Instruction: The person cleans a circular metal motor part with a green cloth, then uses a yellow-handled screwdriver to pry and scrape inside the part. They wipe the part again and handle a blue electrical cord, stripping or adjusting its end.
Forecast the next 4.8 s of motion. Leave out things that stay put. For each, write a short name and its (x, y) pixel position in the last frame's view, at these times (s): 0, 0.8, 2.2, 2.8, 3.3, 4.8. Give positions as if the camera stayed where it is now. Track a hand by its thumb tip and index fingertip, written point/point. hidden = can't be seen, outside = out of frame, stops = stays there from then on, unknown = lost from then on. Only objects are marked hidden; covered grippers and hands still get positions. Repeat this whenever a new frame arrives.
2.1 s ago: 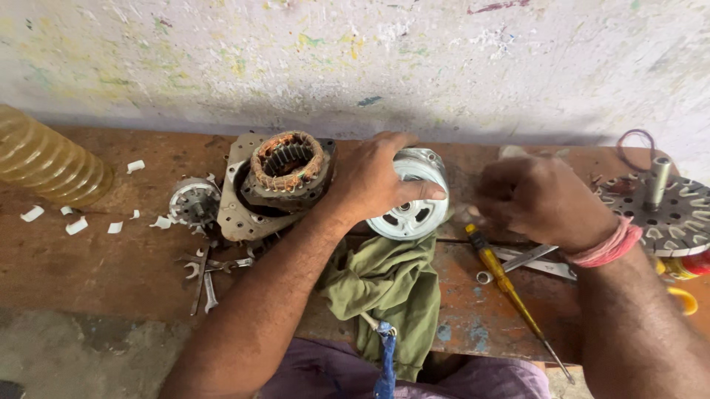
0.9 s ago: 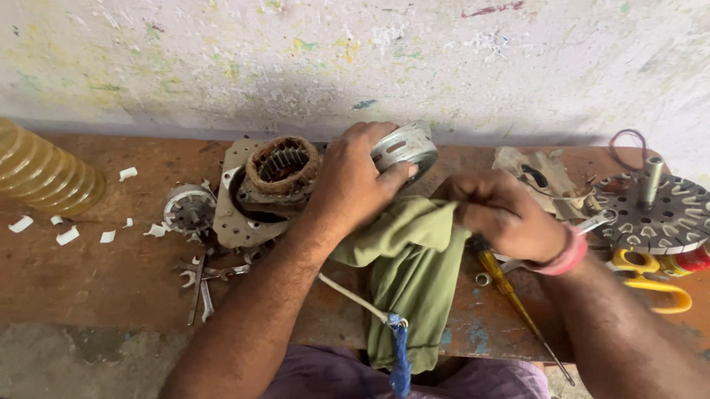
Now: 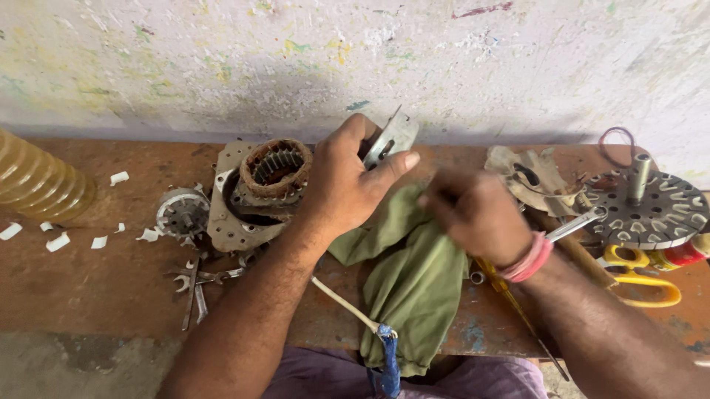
round silver motor end cover: (390, 140) (422, 178) (432, 180) (416, 172) (403, 141) (409, 148)
green cloth: (413, 274) (412, 261) (423, 264) (421, 257) (419, 262) (416, 271)
left hand: (416, 159)/(377, 156) (426, 153)/(412, 170) (429, 157)/(421, 175) (415, 150)/(403, 165) (361, 141)/(372, 157) (338, 115)/(365, 126)
right hand: (424, 197)/(432, 205) (442, 161)/(435, 151) (470, 130)/(461, 146) (456, 152)/(446, 131) (436, 176)/(412, 175) (468, 164)/(451, 151)

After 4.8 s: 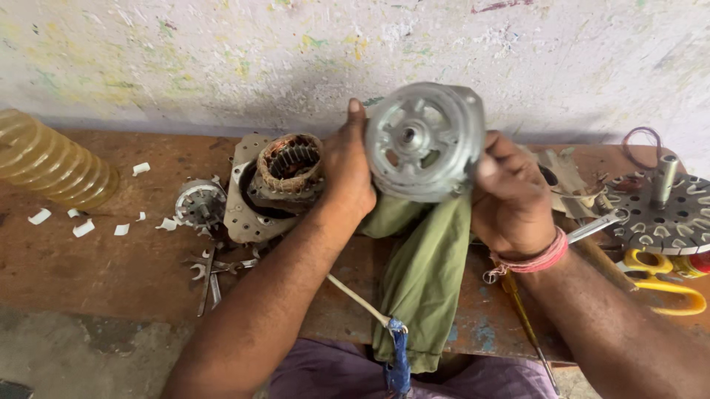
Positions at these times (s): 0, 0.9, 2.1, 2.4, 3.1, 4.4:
round silver motor end cover: (424, 142) (412, 152) (426, 160) (431, 167) (430, 177) (434, 159)
green cloth: (427, 266) (423, 270) (426, 266) (427, 267) (447, 269) (425, 283)
left hand: (352, 108)/(379, 119) (390, 123)/(426, 112) (405, 132)/(442, 128) (426, 153)/(450, 108) (398, 133)/(426, 147) (421, 145)/(424, 94)
right hand: (485, 159)/(467, 145) (424, 201)/(413, 174) (421, 188)/(414, 179) (428, 169)/(441, 157) (439, 168)/(431, 142) (429, 216)/(415, 204)

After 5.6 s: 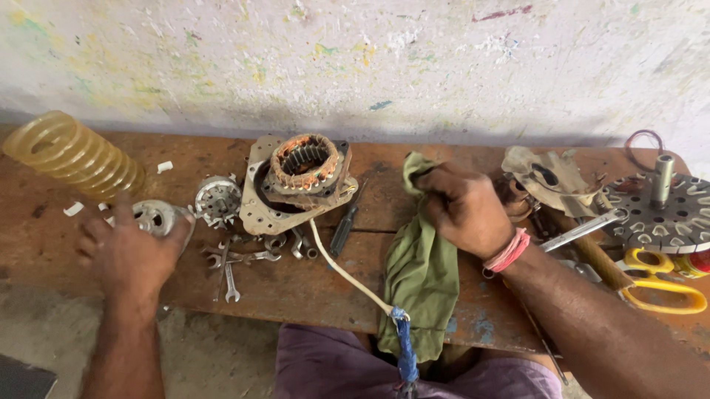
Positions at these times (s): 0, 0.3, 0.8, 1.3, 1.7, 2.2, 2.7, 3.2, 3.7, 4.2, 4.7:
green cloth: (423, 266) (428, 272) (431, 269) (425, 305) stops
copper-wound stator: (307, 168) (307, 168) (328, 157) (389, 145) (411, 166) (449, 167) (450, 159) stops
beige square motor housing: (283, 196) (283, 196) (283, 196) (283, 196) (283, 196) (283, 196) (283, 196) (308, 184) (314, 171) (322, 155) (337, 166)
left hand: (192, 213)/(125, 183) (332, 224)/(311, 139) (339, 198)/(357, 121) (386, 178)/(407, 168) (399, 172)/(401, 156) (432, 171)/(443, 172) (380, 145)/(415, 122) (280, 175)/(253, 167) (294, 146)/(277, 149) (280, 134)/(264, 149) (285, 136)/(278, 143)
right hand: (434, 199)/(420, 186) (399, 238)/(404, 227) (398, 246)/(397, 215) (395, 292)/(392, 287) (400, 307)/(390, 295) (399, 305)/(384, 292) (402, 261)/(402, 259) (403, 252)/(404, 238) (401, 251)/(404, 236) (372, 282)/(366, 252) (370, 300)/(352, 266)

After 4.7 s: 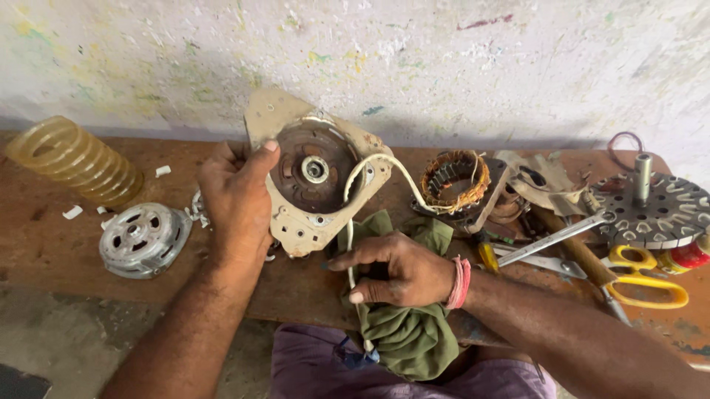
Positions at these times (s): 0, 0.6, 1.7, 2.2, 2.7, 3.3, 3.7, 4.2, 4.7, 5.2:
copper-wound stator: (460, 187) (452, 187) (409, 157) stops
beige square motor housing: (314, 172) (311, 201) (287, 198) (298, 170) (312, 179) (291, 190) stops
white cord with blue tape: (369, 352) (369, 352) (369, 352) (359, 351) (451, 267) (449, 246) (362, 99) (406, 155) (424, 176) (412, 169)
left hand: (270, 145)/(263, 152) (265, 180)/(271, 172) (246, 179)/(248, 169) (254, 141)/(247, 137) (277, 170)/(283, 168) (400, 228)/(399, 167) (350, 168)/(348, 170) (401, 192)/(382, 144) (421, 188)/(428, 187) (417, 190)/(416, 165)
right hand: (353, 300)/(336, 269) (441, 245)/(442, 206) (406, 200)/(404, 166) (362, 309)/(344, 290) (410, 249)/(378, 216) (436, 170)/(383, 199) (413, 203)/(415, 207) (495, 131)/(476, 136) (502, 121)/(473, 145) (429, 179)/(426, 183)

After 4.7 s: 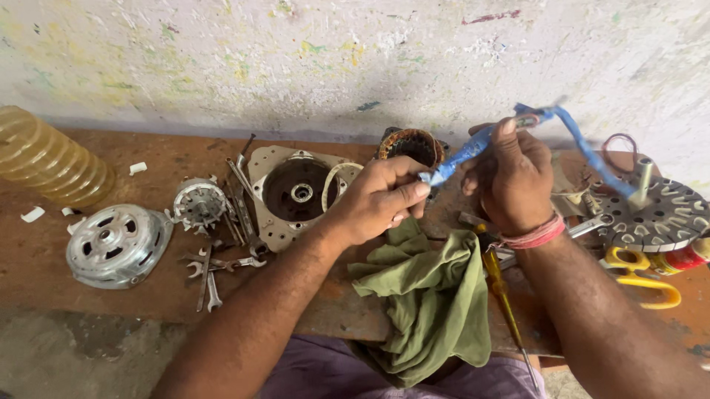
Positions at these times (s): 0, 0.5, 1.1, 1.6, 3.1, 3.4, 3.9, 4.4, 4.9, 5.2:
left hand: (425, 189)/(430, 188) (419, 191)/(417, 165) (420, 196)/(423, 173) (410, 186)/(420, 181) (406, 175)/(404, 182) (418, 201)/(417, 196) (417, 196)/(420, 188) (413, 202)/(412, 161) (420, 198)/(416, 179) (420, 196)/(416, 179)
right hand: (510, 121)/(477, 145) (430, 179)/(427, 183) (436, 163)/(439, 167) (451, 147)/(435, 176) (429, 187)/(425, 172) (431, 172)/(432, 169) (433, 171)/(426, 187) (426, 192)/(422, 198) (440, 184)/(432, 190) (435, 172)/(433, 191)

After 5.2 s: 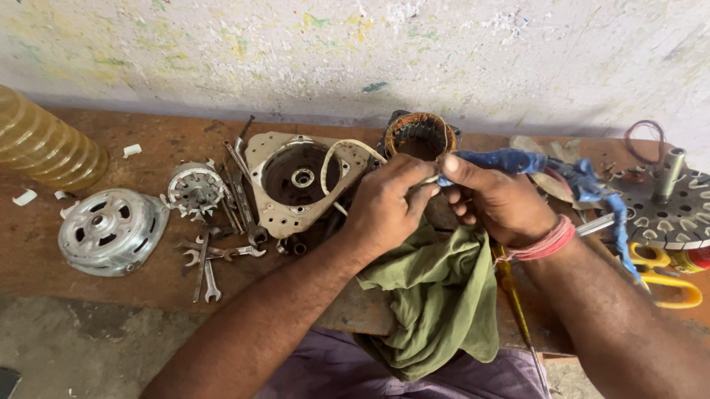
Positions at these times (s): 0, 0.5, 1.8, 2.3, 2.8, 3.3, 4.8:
white cord with blue tape: (446, 164) (435, 151) (440, 187) (457, 170) (445, 164) (452, 180) (440, 171)
left hand: (436, 188)/(433, 169) (415, 168)/(414, 153) (426, 170)/(430, 176) (454, 208)/(458, 208) (449, 191)/(436, 160) (432, 195)/(434, 188) (419, 182)/(412, 184)
right hand: (453, 162)/(449, 182) (463, 169)/(460, 183) (440, 216)/(442, 170) (458, 164)/(452, 161) (455, 175)/(454, 153) (468, 162)/(457, 156) (474, 174)/(464, 176)

